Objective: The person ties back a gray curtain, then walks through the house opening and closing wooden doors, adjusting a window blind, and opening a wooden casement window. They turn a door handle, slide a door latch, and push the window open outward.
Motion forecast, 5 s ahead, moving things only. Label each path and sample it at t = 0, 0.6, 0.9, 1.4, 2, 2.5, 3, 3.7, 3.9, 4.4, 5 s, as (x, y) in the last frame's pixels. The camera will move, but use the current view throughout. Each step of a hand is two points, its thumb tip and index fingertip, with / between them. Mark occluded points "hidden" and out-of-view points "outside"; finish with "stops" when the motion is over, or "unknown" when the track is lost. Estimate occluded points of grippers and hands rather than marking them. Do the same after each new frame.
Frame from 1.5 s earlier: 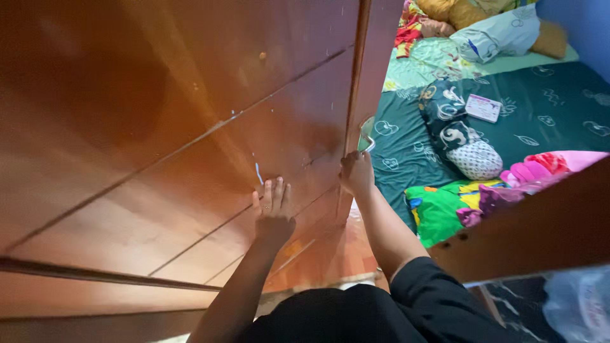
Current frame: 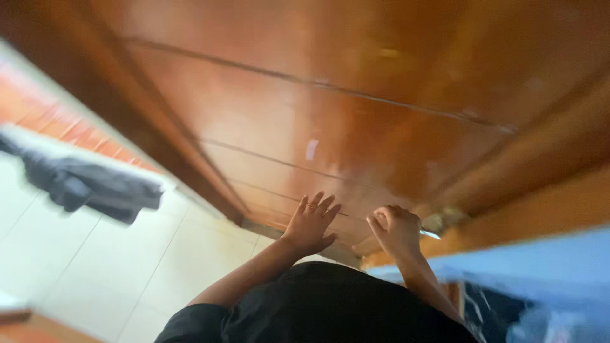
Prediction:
left hand: (336, 237)/(338, 204) (107, 280)/(80, 270) outside outside outside outside outside outside outside outside outside
right hand: (368, 218)/(376, 214) (122, 254)/(116, 241) (12, 298)/(1, 289) outside outside outside outside outside outside outside outside

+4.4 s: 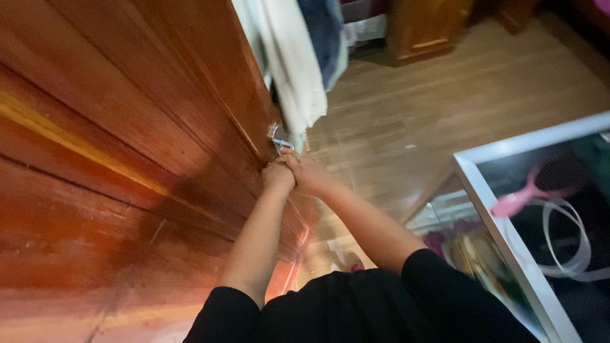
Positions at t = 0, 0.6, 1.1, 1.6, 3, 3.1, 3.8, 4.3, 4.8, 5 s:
reddish paneled wooden door: (143, 167) (117, 178) (124, 165) (149, 142) (130, 342) outside outside outside outside hidden
left hand: (289, 164)/(288, 167) (259, 158)/(259, 161) (270, 158)/(269, 163) (314, 172)/(314, 169) outside outside outside outside unknown
right hand: (289, 188)/(280, 161) (267, 179)/(253, 157) (267, 182)/(255, 156) (297, 205)/(294, 172) outside outside outside outside unknown

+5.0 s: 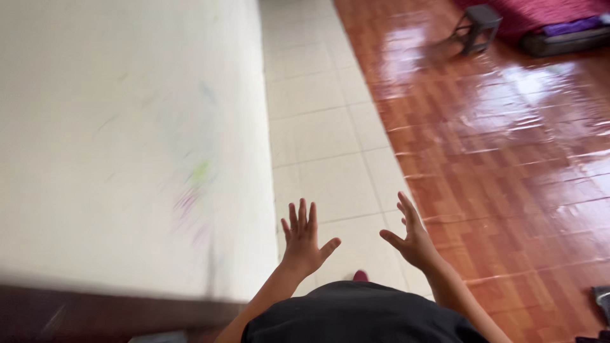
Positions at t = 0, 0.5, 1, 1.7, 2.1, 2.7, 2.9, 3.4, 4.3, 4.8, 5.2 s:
left hand: (340, 239)/(312, 201) (341, 162)/(313, 133) (342, 67)/(320, 48) outside outside outside outside outside outside outside outside
right hand: (381, 232)/(401, 194) (398, 145)/(413, 112) (388, 52)/(400, 30) outside outside outside outside outside outside outside outside

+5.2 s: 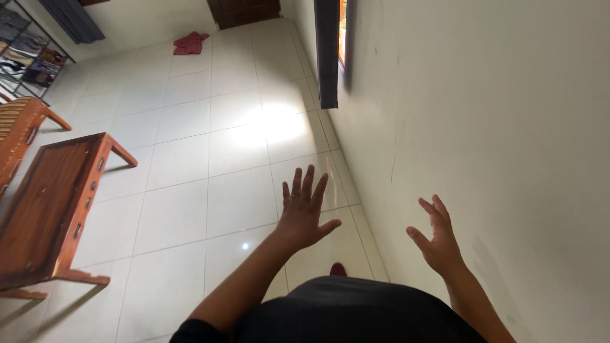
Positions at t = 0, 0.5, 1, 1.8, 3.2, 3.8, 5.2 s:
gray window curtain: (327, 52) (327, 52) (352, 12) outside outside outside outside
left hand: (338, 225)/(323, 175) (305, 110)/(305, 70) (298, 49)/(300, 14) outside outside outside outside
right hand: (408, 228)/(420, 201) (326, 87)/(338, 52) outside outside (296, 4)/outside outside outside

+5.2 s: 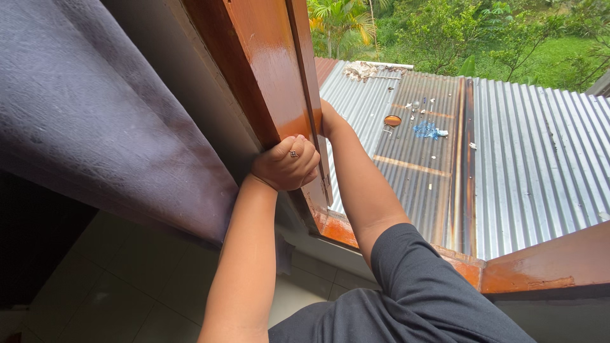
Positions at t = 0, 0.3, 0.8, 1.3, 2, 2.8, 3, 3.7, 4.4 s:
wooden casement window sash: (311, 91) (314, 88) (323, 97) (401, 147) (514, 201) (517, 217) (518, 223) outside outside
left hand: (317, 160)/(308, 150) (318, 158)/(308, 146) (317, 173)/(311, 151) (309, 211)/(312, 182) (318, 213)/(320, 188) (397, 254)/(396, 257) (381, 247)/(387, 252) (369, 248)/(378, 236) (364, 244)/(384, 249)
right hand: (299, 93)/(288, 96) (314, 87)/(303, 88) (337, 101)/(329, 97) (385, 147)/(395, 131) outside unknown

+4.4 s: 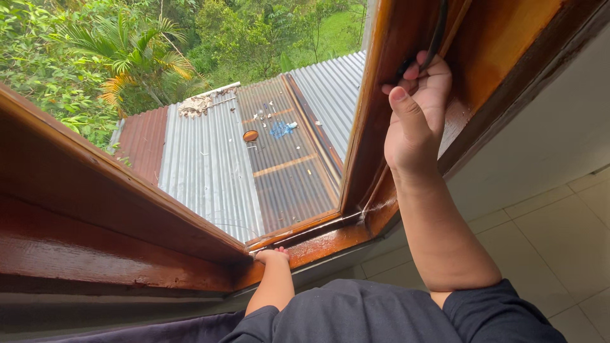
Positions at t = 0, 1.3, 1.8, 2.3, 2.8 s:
wooden casement window sash: (238, 124) (219, 112) (205, 106) (152, 123) (110, 120)
left hand: (248, 248)/(268, 241) (174, 130)/(154, 96) (174, 128)/(151, 88) (171, 156)/(159, 139) (156, 152)/(143, 136)
right hand: (396, 92)/(419, 56) (235, 142)/(243, 99) (177, 196)/(170, 151) (161, 194)/(161, 157) (150, 183)/(147, 152)

